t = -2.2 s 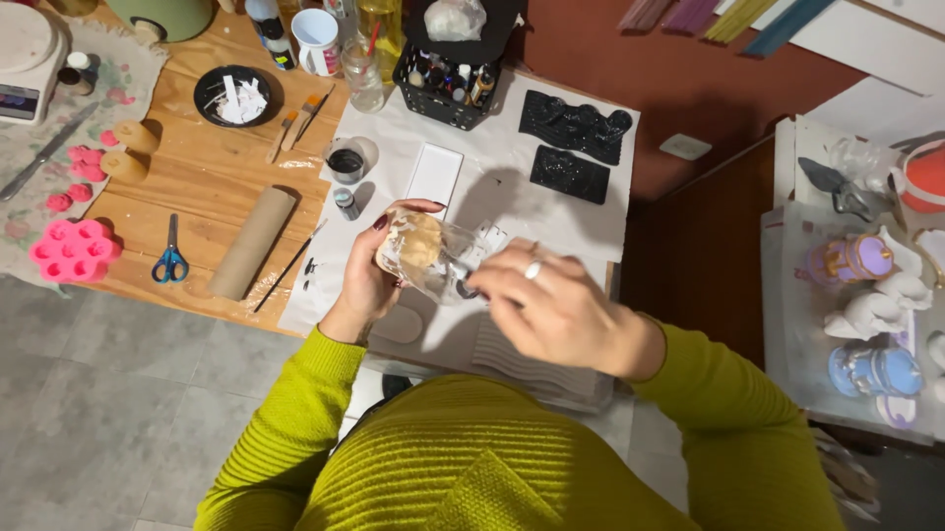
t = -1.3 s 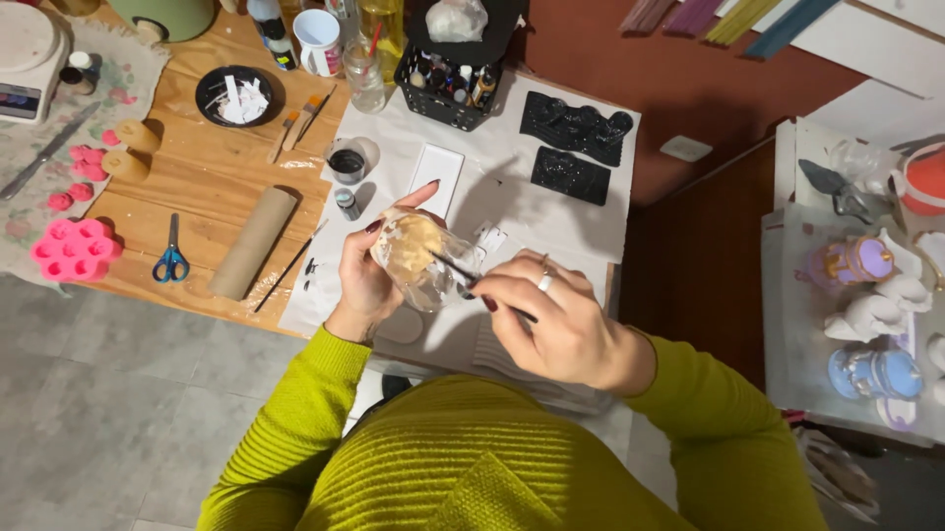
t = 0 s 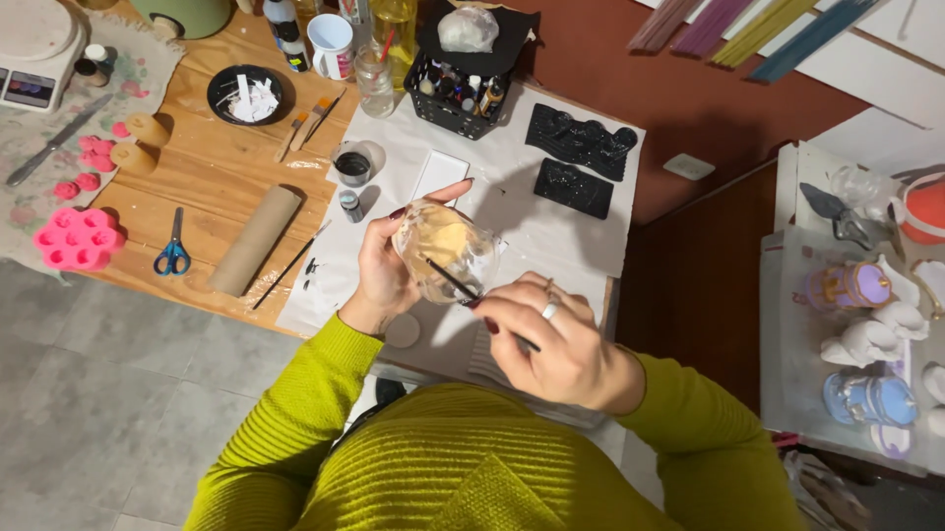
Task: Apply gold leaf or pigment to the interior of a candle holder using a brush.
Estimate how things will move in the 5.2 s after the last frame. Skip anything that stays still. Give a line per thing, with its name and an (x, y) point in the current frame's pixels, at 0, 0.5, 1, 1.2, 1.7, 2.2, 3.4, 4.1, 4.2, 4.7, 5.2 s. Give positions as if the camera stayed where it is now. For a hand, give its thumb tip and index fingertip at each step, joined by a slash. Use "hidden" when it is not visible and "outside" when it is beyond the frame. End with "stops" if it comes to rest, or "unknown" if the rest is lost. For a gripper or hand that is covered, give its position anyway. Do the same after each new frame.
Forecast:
clear plastic cup of beige paint: (443, 251) (438, 249) (436, 251) (435, 253) (430, 248) (433, 230) (431, 250) (429, 248) (432, 248) (430, 250) (434, 244)
thin black paintbrush: (464, 289) (475, 258) (449, 288) (451, 274) (464, 279) (476, 230) (477, 253) (465, 252) (467, 261) (468, 271) (467, 269)
left hand: (400, 213)/(463, 186) (397, 212)/(464, 187) (399, 215)/(465, 190) (399, 216)/(465, 192) (387, 217)/(442, 177) (389, 204)/(448, 207) (390, 221)/(445, 189) (386, 219)/(444, 188) (388, 221)/(445, 191) (384, 223)/(441, 192) (388, 233)/(429, 186)
right hand: (500, 311)/(491, 298) (497, 280)/(490, 265) (483, 306)/(473, 299) (481, 292)/(475, 286) (497, 292)/(490, 291) (509, 258)/(508, 253) (500, 282)/(493, 275) (501, 284)/(496, 279) (506, 284)/(497, 280) (507, 289)/(499, 285) (512, 273)/(502, 267)

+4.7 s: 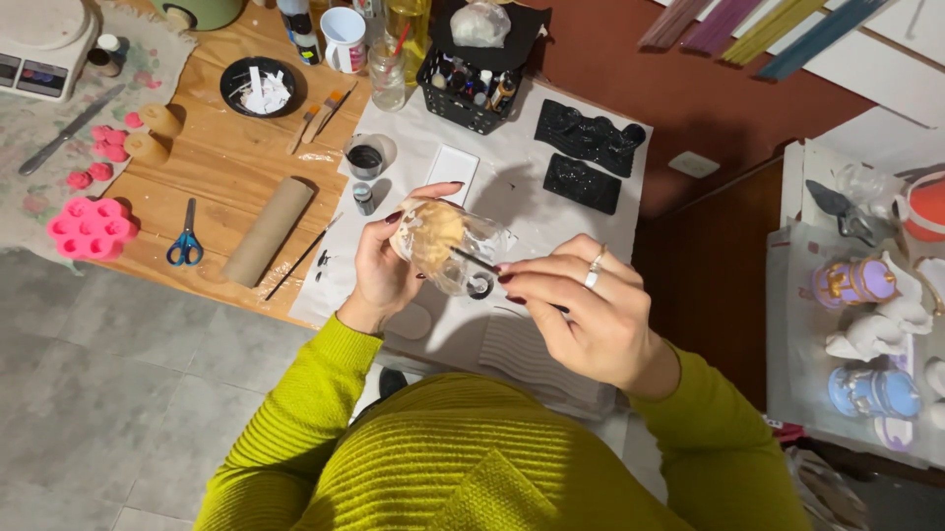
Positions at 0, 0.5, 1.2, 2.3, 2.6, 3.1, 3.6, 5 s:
clear plastic cup of beige paint: (446, 243) (450, 237) (445, 247) (382, 241) (385, 244) stops
thin black paintbrush: (483, 265) (481, 264) (551, 251) (407, 228) (406, 237) (417, 243) stops
white wavy ribbed tray: (532, 358) (532, 358) (532, 358) (532, 358) (532, 358) (541, 355) (554, 381) outside
left hand: (395, 217)/(452, 188) (399, 227)/(439, 182) (400, 244)/(443, 212) (395, 261)/(375, 229) (403, 260)/(382, 231) (383, 285)/(352, 237) (465, 367)/(479, 350) (929, 394)/(926, 392)
right hand: (520, 284)/(513, 280) (525, 270)/(515, 262) (552, 259)/(557, 242) (540, 381)/(556, 320) (543, 388)/(554, 325) (549, 398)/(562, 335) (570, 434)/(593, 369) outside

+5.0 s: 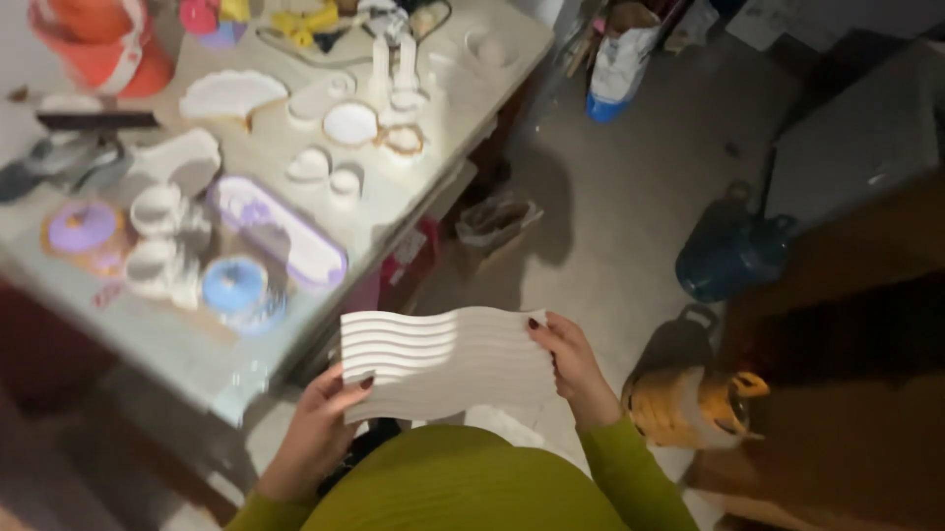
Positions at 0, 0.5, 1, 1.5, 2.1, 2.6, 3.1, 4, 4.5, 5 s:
white wavy ribbed tray: (447, 363) (565, 97) (563, 21) (562, 38) (541, 17) (603, 28) stops
white heart-shaped dish: (307, 167) (307, 167) (307, 167) (307, 167) (307, 167) (307, 167) (307, 167) (307, 167) (307, 167) (376, 243)
left hand: (363, 389)/(378, 360) (404, 309)/(420, 288) (467, 260)/(464, 243) (490, 242)/(483, 229) (479, 230)/(471, 219) (463, 276)/(465, 282) (411, 387)/(434, 417) (439, 332)/(445, 330) (432, 381)/(436, 386) (431, 385)/(437, 392)
right hand: (533, 327)/(525, 323) (618, 163)/(605, 153) (586, 79)/(583, 67) (541, 83)/(544, 79) (560, 65)/(562, 80) (485, 50)/(486, 63) (504, 86)/(499, 88) (504, 136)/(515, 139) (375, 189)/(374, 169) (395, 248)/(358, 234)

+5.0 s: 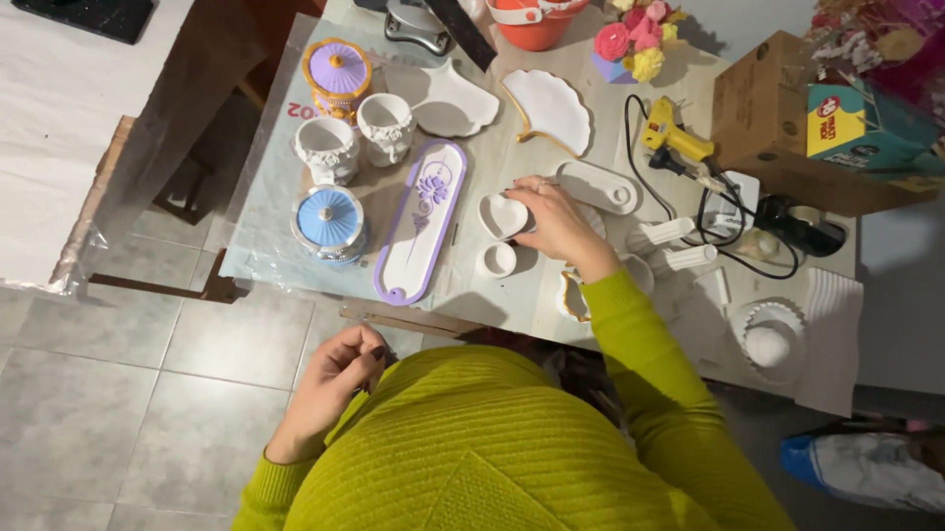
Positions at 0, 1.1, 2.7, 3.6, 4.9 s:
white heart-shaped dish: (502, 215) (437, 355) hidden outside outside
small round white tealight holder: (498, 261) (498, 261) (498, 261) (131, 328) outside
left hand: (379, 354)/(376, 364) (412, 328)/(442, 317) outside (94, 373)/(74, 317) (129, 348)/(132, 365)
right hand: (516, 238)/(508, 193) (468, 379)/(451, 354) (381, 358)/(415, 326) (223, 373)/(161, 303) unknown

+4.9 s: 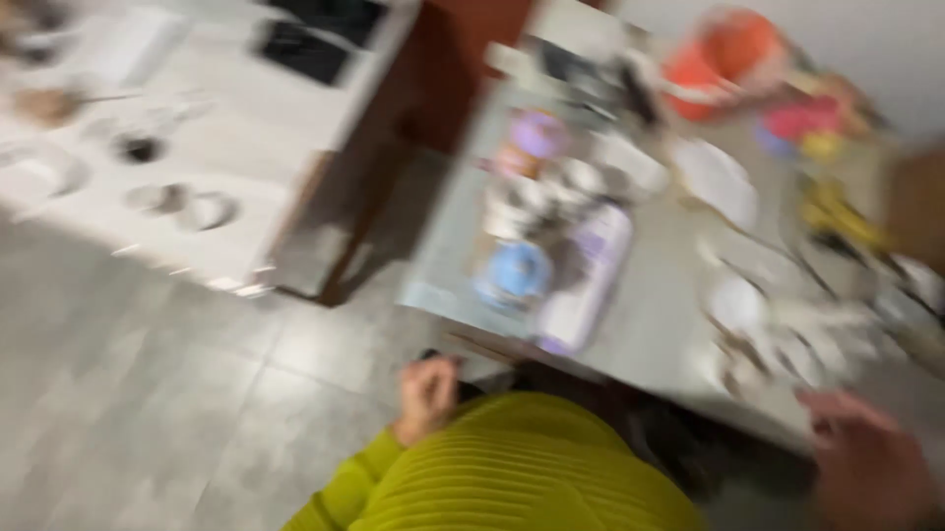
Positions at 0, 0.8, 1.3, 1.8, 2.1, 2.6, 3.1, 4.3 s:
white fluted candlestick holder: (926, 333) (926, 333) (926, 333) (853, 380) (827, 376) (747, 429) (255, 406) outside
left hand: (448, 364)/(448, 380) (591, 365)/(605, 352) (596, 381)/(603, 376) (472, 441)/(488, 451) (352, 487)/(376, 494) (295, 478)/(309, 474) outside outside

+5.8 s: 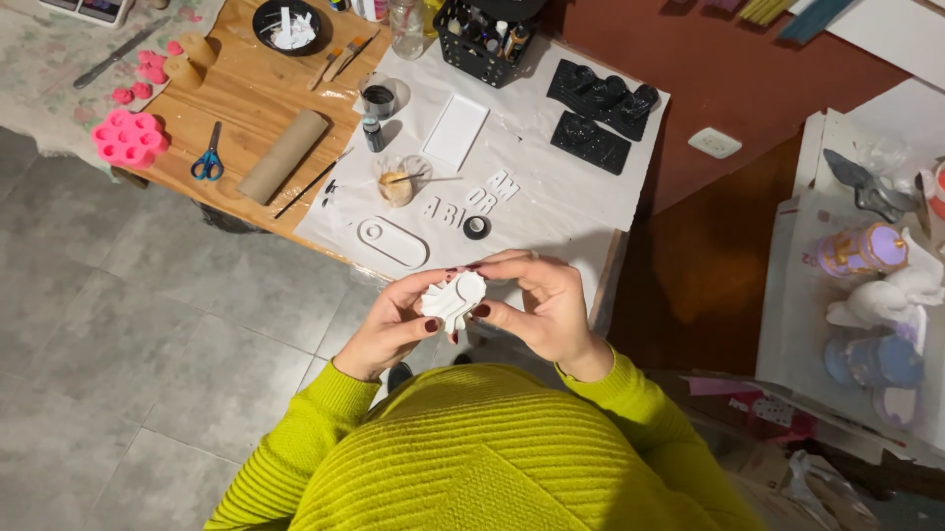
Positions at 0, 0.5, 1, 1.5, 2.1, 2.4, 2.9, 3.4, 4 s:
white fluted candlestick holder: (455, 299) (456, 308) (445, 305) (443, 311) (460, 303) (463, 301) (465, 304) (453, 321) (453, 306)
left hand: (436, 325)/(455, 276) (442, 328)/(465, 267) (433, 326)/(447, 263) (432, 328)/(447, 268) (444, 335)/(477, 290) (439, 327)/(488, 292) (440, 328)/(489, 297) (443, 347)/(476, 303) (458, 333)/(469, 300)
right hand: (480, 309)/(480, 272) (474, 328)/(482, 287) (473, 337)/(470, 332) (463, 346)/(509, 333) (470, 303)/(499, 241) (474, 289)/(494, 229) (476, 295)/(497, 235) (463, 309)/(471, 247) (454, 318)/(470, 252)

